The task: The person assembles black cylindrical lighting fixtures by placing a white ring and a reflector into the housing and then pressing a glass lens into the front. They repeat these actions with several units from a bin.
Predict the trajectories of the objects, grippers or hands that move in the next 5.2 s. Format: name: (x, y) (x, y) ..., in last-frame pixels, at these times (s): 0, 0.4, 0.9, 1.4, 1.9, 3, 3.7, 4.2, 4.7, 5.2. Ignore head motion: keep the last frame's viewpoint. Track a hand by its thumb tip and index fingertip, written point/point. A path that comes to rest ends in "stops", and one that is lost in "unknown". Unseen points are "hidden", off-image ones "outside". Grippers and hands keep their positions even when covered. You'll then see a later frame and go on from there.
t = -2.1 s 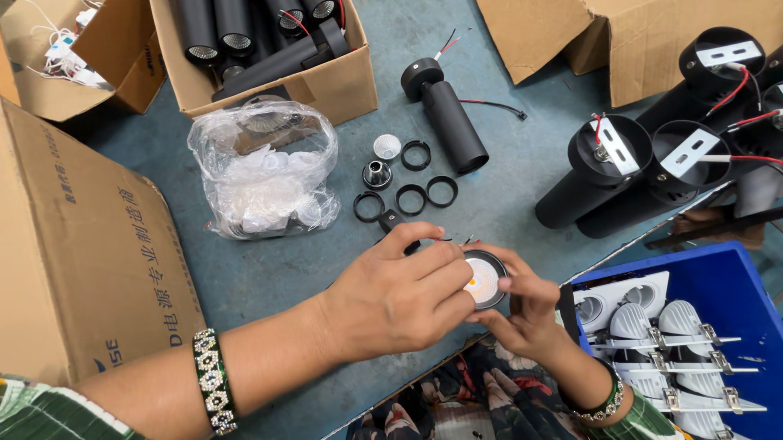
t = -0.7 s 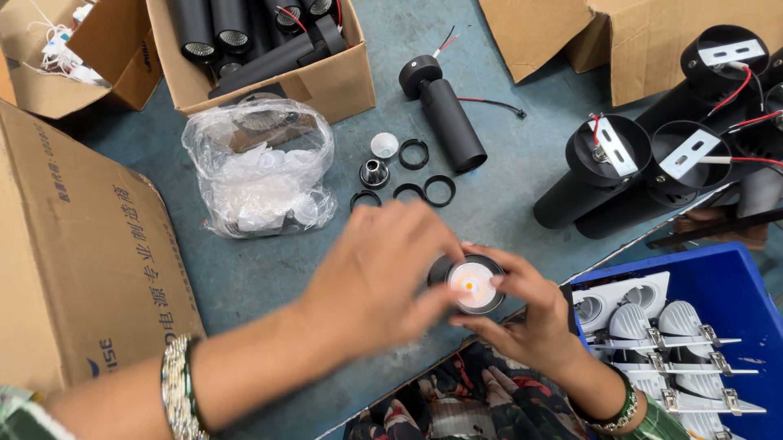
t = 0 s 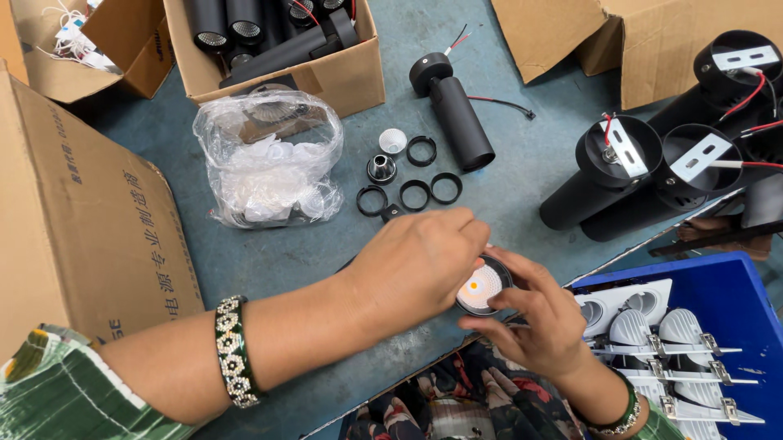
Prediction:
black cylindrical spotlight housing with reflector: (483, 287) (482, 281) (488, 277) (485, 275) (484, 273) (483, 262) (485, 279) (480, 280) (474, 278) (466, 282)
left hand: (475, 265)/(470, 249) (469, 270)/(479, 243) (479, 325)/(473, 292) (465, 300)/(471, 285) (465, 312)/(460, 301) (453, 264)/(452, 260) (460, 313)/(451, 311) (459, 315)/(451, 311) (466, 283)/(467, 247) (461, 269)/(456, 243)
right hand: (458, 322)/(500, 294) (467, 324)/(522, 271) (471, 315)/(525, 254) (467, 313)/(509, 260) (465, 309)/(506, 258) (464, 294)/(511, 242) (452, 298)/(471, 245) (450, 295)/(468, 248) (440, 302)/(463, 244) (433, 303)/(457, 247)

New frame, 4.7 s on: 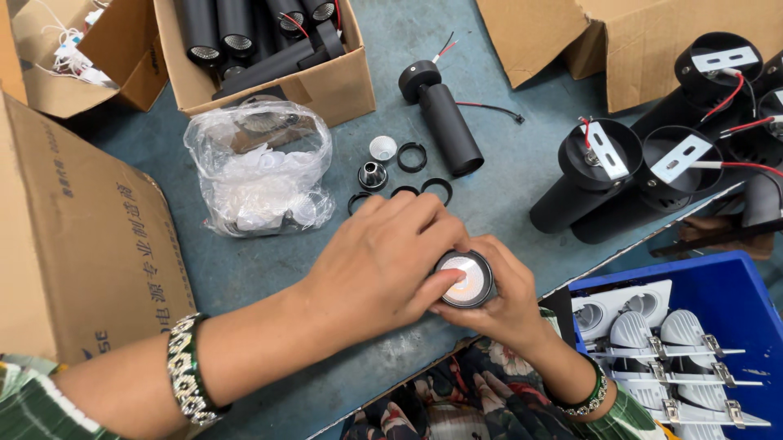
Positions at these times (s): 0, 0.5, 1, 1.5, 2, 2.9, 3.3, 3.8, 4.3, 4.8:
black cylindrical spotlight housing with reflector: (465, 280) (457, 284) (447, 286) (440, 291) (436, 302) (438, 297) (448, 280) (478, 263) (492, 251) (497, 245)
left hand: (455, 284)/(455, 249) (451, 271)/(446, 245) (441, 268)/(432, 250) (432, 261)/(429, 247) (422, 283)/(413, 255) (437, 276)/(431, 254) (434, 260)/(436, 244) (471, 241)/(464, 227) (506, 226)/(491, 207) (487, 223)/(481, 209)
right hand: (434, 304)/(455, 246) (426, 306)/(449, 249) (419, 310)/(439, 247) (413, 309)/(434, 251) (419, 320)/(428, 263) (418, 319)/(432, 258) (427, 304)/(446, 242) (479, 294)/(499, 270) (482, 275)/(502, 256) (484, 275)/(515, 254)

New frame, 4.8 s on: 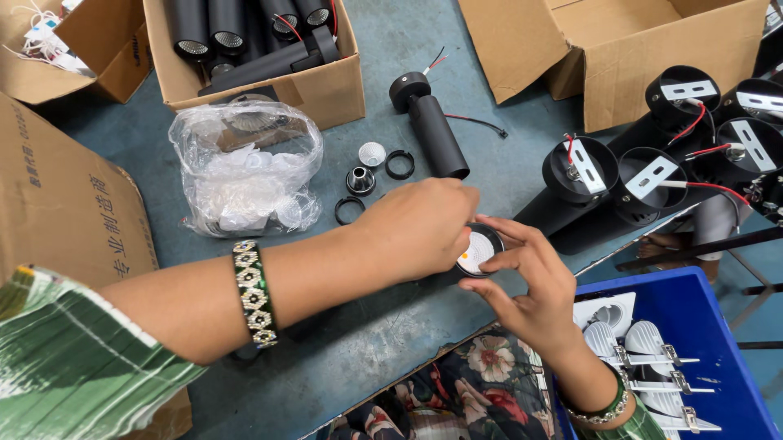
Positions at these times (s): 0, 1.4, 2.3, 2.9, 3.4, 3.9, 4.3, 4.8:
black cylindrical spotlight housing with reflector: (473, 253) (480, 250) (476, 250) (456, 252) (428, 257) (428, 259) (423, 263) (432, 266)
left hand: (465, 232)/(459, 219) (467, 265)/(462, 259) (457, 265)/(450, 255) (469, 265)/(451, 250) (452, 232)/(447, 208) (452, 218)/(447, 206) (455, 221)/(449, 210) (454, 224)/(455, 218)
right hand: (461, 282)/(490, 262) (451, 286)/(473, 226) (446, 284)/(478, 217) (477, 290)/(510, 225) (567, 346)/(609, 311) (525, 344)/(562, 303) (418, 273)/(440, 239) (441, 273)/(456, 257)

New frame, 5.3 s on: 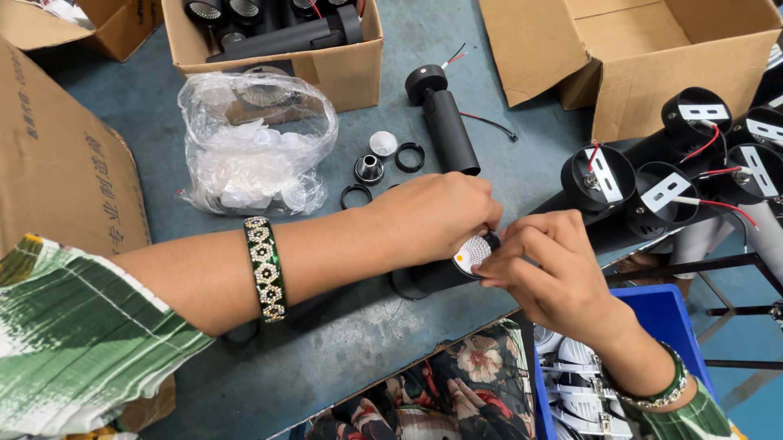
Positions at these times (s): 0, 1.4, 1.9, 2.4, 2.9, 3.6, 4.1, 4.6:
black cylindrical spotlight housing with reflector: (455, 263) (481, 253) (488, 253) (491, 257) (492, 268) (486, 252) (484, 260) (484, 253)
left hand: (486, 234)/(485, 228) (448, 265)/(461, 258) (470, 282)/(476, 270) (474, 279)/(481, 270) (470, 283)/(484, 273) (481, 284)/(477, 267) (464, 283)/(455, 275) (459, 284)/(436, 270)
right hand: (487, 279)/(490, 267) (477, 294)/(490, 273) (485, 289)/(500, 270) (485, 293)/(507, 275) (476, 302)/(499, 264) (462, 290)/(476, 222) (460, 291)/(475, 227) (460, 290)/(472, 221)

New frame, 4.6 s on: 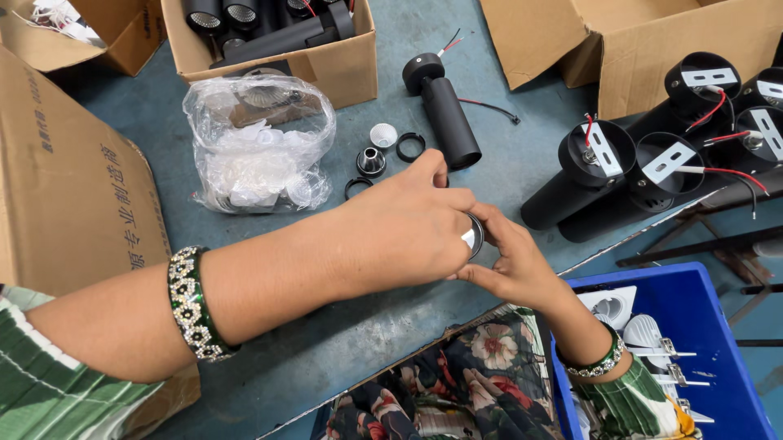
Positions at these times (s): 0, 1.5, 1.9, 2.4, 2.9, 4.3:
black cylindrical spotlight housing with reflector: (470, 237) (467, 231) (466, 237) (465, 241) (464, 241) (444, 257)
left hand: (444, 270)/(420, 258) (445, 227)/(442, 221) (447, 264)/(445, 257) (447, 273)/(442, 268) (448, 267)/(448, 255) (450, 245)/(449, 217)
right hand: (453, 276)/(458, 207) (450, 275)/(458, 201) (456, 277)/(457, 210) (455, 277)/(454, 215) (454, 279)/(476, 250) (438, 290)/(482, 229)

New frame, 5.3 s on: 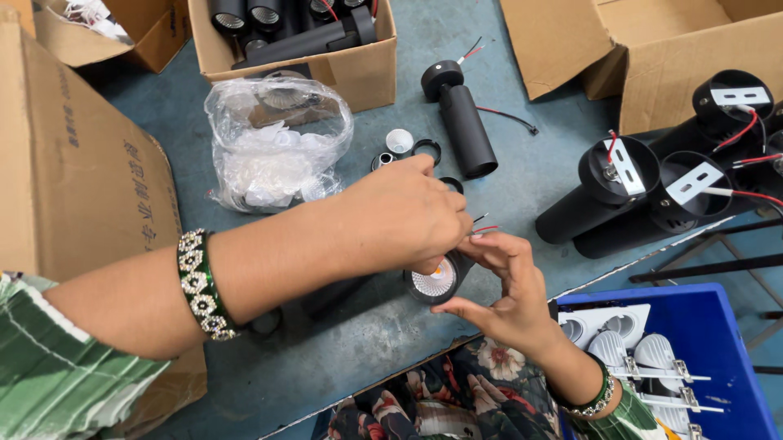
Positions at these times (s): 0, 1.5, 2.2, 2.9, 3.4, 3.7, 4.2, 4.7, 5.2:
black cylindrical spotlight housing with reflector: (439, 275) (472, 237) (465, 238) (467, 239) (472, 232) (478, 230) (491, 237) (493, 229) (468, 241)
left hand: (433, 255)/(439, 235) (464, 217)/(470, 194) (482, 209)/(471, 193) (493, 211)/(474, 192) (483, 209)/(477, 192) (472, 223)/(491, 192) (475, 263)/(472, 249) (485, 250)/(484, 239) (482, 222)/(476, 205)
right hand: (438, 308)/(480, 240) (449, 264)/(478, 247) (469, 253)/(483, 242) (457, 256)/(477, 235) (459, 248)/(486, 241) (465, 266)/(518, 201) (468, 267)/(486, 212) (462, 252)/(490, 206) (469, 267)/(515, 229)

